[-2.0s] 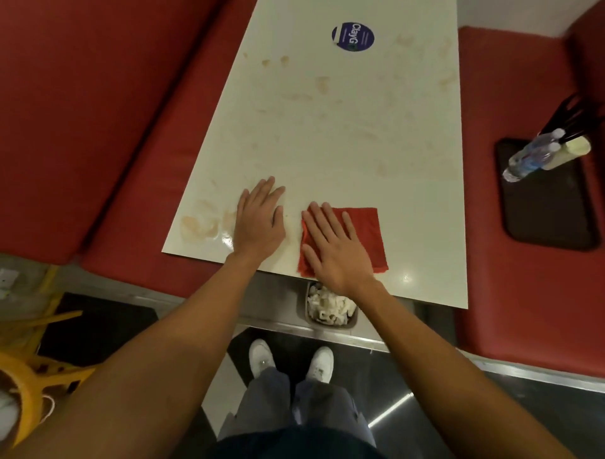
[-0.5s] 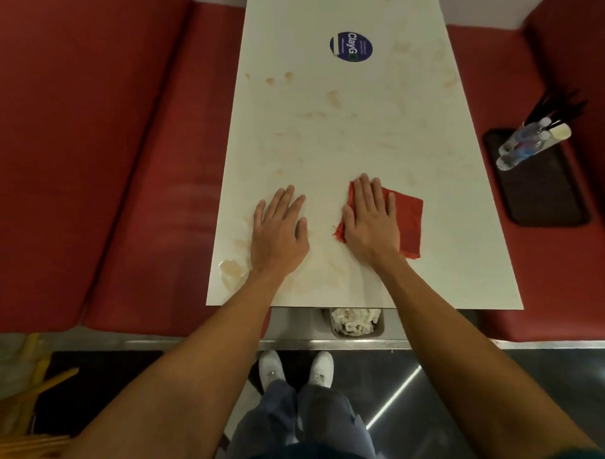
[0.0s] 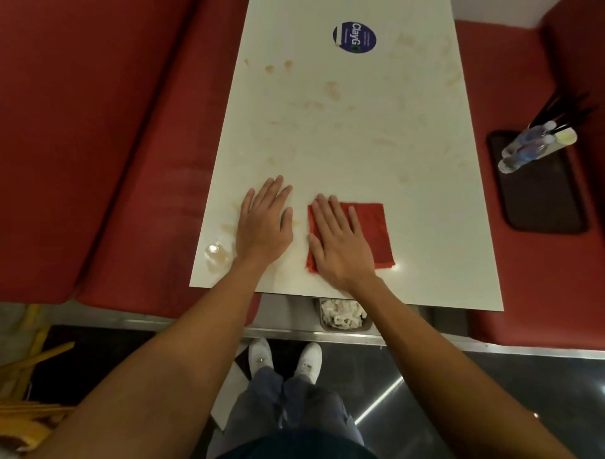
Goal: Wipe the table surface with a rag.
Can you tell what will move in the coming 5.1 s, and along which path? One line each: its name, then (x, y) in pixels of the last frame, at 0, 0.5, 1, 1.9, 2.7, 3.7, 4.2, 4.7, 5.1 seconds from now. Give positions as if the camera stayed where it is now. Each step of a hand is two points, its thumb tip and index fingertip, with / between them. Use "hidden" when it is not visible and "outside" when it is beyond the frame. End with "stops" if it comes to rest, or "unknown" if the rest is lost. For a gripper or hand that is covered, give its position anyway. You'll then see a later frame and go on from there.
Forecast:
red cleaning rag: (349, 237) (361, 256) (371, 250) (357, 224) (346, 235) (320, 266) (344, 253) (325, 227) (320, 210)
left hand: (286, 207)/(286, 184) (283, 207)/(283, 185) (273, 212)/(275, 189) (256, 202)/(256, 178) (251, 204)/(253, 180) (247, 208)/(251, 184) (244, 209)/(249, 186) (238, 209)/(240, 186) (236, 207)/(239, 184)
right hand: (313, 232)/(320, 201) (325, 261)/(326, 225) (333, 254)/(335, 219) (321, 215)/(331, 187) (312, 233)/(317, 201) (283, 265)/(290, 230) (308, 246)/(318, 214) (291, 210)/(308, 185) (287, 194)/(302, 169)

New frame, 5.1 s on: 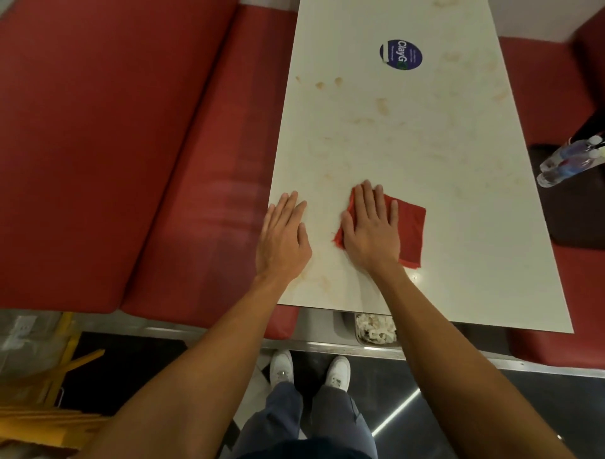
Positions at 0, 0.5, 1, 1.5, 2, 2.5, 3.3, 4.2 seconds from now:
red cleaning rag: (382, 226) (360, 228) (364, 238) (377, 227) (376, 250) (342, 260) (338, 253) (297, 261)
left hand: (297, 222)/(300, 199) (297, 223)/(299, 200) (291, 225)/(294, 203) (288, 228)/(292, 206) (287, 229)/(292, 206) (277, 235)/(285, 213) (309, 228)/(316, 211) (326, 235)/(282, 223)
right hand: (349, 210)/(363, 185) (325, 225)/(328, 194) (329, 245)/(325, 213) (341, 223)/(345, 194) (339, 234)/(354, 207) (304, 258)/(311, 225) (382, 248)/(390, 220) (382, 217)/(391, 191)

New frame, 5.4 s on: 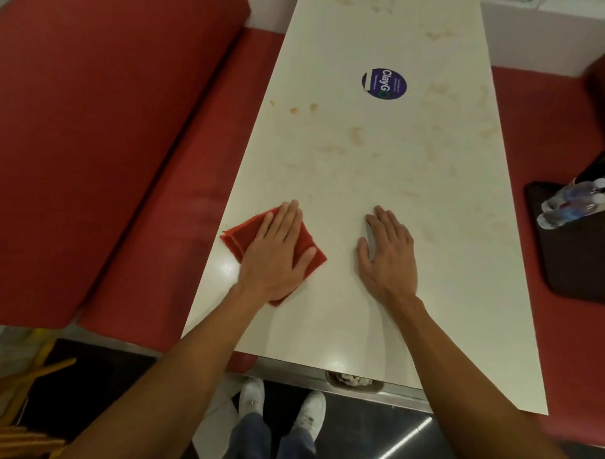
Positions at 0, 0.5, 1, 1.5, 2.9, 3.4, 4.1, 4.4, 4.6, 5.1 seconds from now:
red cleaning rag: (274, 251) (257, 224) (260, 213) (261, 200) (288, 241) (328, 221) (308, 174) (288, 182) (330, 176) (324, 194)
left hand: (311, 248)/(295, 210) (277, 212)/(252, 189) (284, 215)/(274, 183) (284, 204)/(278, 172) (314, 247)/(309, 210) (355, 224)/(346, 192) (338, 172)/(323, 145) (315, 182)/(305, 153) (357, 179)/(349, 152) (348, 201)/(349, 171)
right hand: (364, 239)/(374, 216) (361, 236)/(371, 214) (360, 229)/(371, 201) (360, 229)/(369, 200) (387, 230)/(388, 210) (401, 248)/(400, 223) (400, 245)/(401, 218) stops

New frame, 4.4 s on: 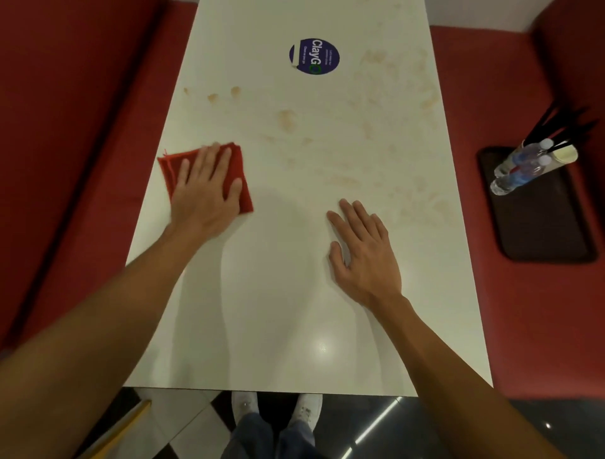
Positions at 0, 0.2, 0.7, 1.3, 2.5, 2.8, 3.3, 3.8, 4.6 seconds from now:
red cleaning rag: (206, 184) (255, 172) (248, 194) (239, 220) (285, 195) (313, 200) (297, 193) (319, 243) (348, 236)
left hand: (236, 181)/(223, 148) (284, 173)/(273, 141) (276, 199)/(274, 164) (270, 218)/(258, 183) (313, 197)/(302, 162) (340, 210)/(338, 176) (324, 197)/(319, 164) (350, 237)/(331, 202) (378, 240)/(370, 203)
right hand: (337, 241)/(336, 210) (338, 241)/(337, 210) (337, 241)/(337, 209) (402, 241)/(410, 212) (404, 242)/(410, 212) (404, 241)/(411, 211) (404, 241)/(411, 211) (436, 234)/(443, 204) (437, 233)/(441, 204)

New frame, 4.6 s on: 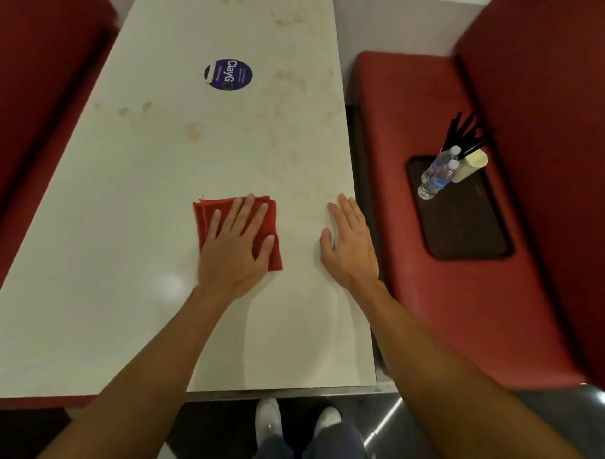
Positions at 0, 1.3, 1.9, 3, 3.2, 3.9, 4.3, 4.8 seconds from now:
red cleaning rag: (238, 235) (239, 185) (260, 187) (296, 260) (318, 250) (304, 196) (312, 181) (317, 182)
left hand: (267, 237)/(261, 203) (265, 188)/(260, 160) (289, 183)/(275, 157) (210, 238)/(212, 218) (212, 205)/(211, 187) (227, 169)/(223, 149) stops
right hand: (327, 229)/(333, 202) (327, 229)/(333, 203) (335, 233)/(345, 205) (267, 244)/(294, 219) (290, 235)/(326, 210) (280, 182)/(299, 160) (285, 169)/(304, 148) (294, 177)/(303, 152)

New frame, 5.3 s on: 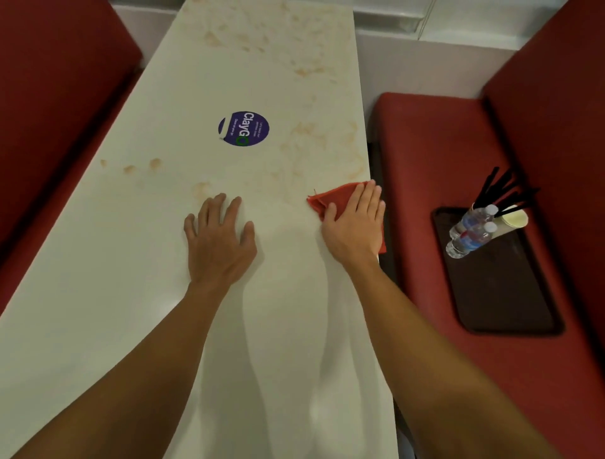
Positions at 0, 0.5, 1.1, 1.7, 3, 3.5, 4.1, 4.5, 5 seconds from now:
red cleaning rag: (351, 221) (331, 205) (334, 227) (329, 237) (280, 194) (259, 209) (232, 281) (252, 232) (256, 221)
left hand: (245, 224)/(234, 201) (244, 223)/(233, 199) (239, 225)/(233, 201) (230, 229)/(230, 205) (179, 217)/(166, 197) (179, 217)/(165, 196) (163, 222)/(162, 199) (145, 229)/(155, 205) (119, 211)/(123, 190)
right hand: (334, 206)/(367, 189) (305, 194)/(330, 172) (309, 231)/(321, 195) (298, 236)/(310, 199) (243, 185)/(260, 159) (219, 207)/(229, 176) (183, 293)/(191, 248) (212, 217)/(237, 190) (219, 198)/(248, 175)

